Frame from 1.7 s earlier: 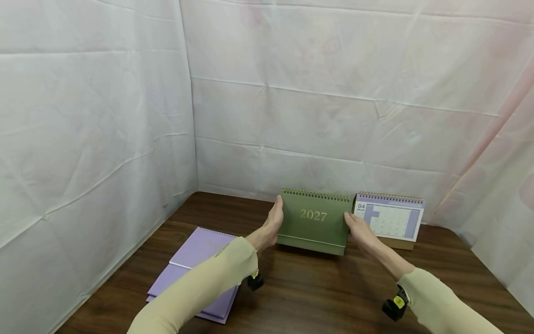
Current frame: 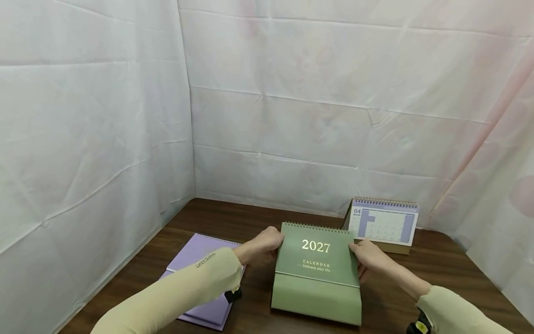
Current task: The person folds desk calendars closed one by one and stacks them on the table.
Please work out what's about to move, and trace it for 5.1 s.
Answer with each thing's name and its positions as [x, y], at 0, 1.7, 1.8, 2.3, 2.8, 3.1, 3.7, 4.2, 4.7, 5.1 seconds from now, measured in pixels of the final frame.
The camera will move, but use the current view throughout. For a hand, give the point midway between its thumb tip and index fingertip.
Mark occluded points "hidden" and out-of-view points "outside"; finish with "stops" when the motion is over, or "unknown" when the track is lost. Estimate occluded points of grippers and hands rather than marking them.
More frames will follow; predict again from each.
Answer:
green 2027 desk calendar: [317, 268] [309, 280] [309, 281] [308, 282] hidden hidden hidden [309, 284] [308, 283] [295, 276]
left hand: [279, 245] [281, 253] [290, 253] unknown
right hand: [352, 258] [339, 261] [329, 257] [307, 277] unknown

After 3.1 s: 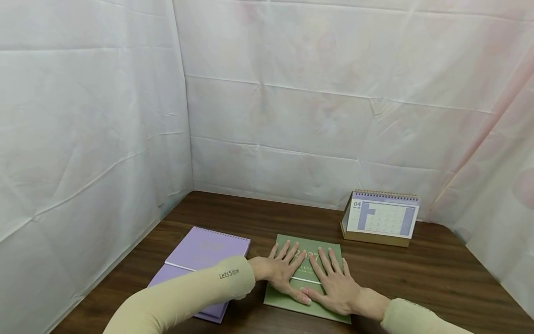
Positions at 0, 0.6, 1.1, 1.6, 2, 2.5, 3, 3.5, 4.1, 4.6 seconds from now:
green 2027 desk calendar: hidden hidden [308, 277] [306, 276] [294, 269] [258, 263] [226, 263] [207, 263] [202, 267] [208, 270]

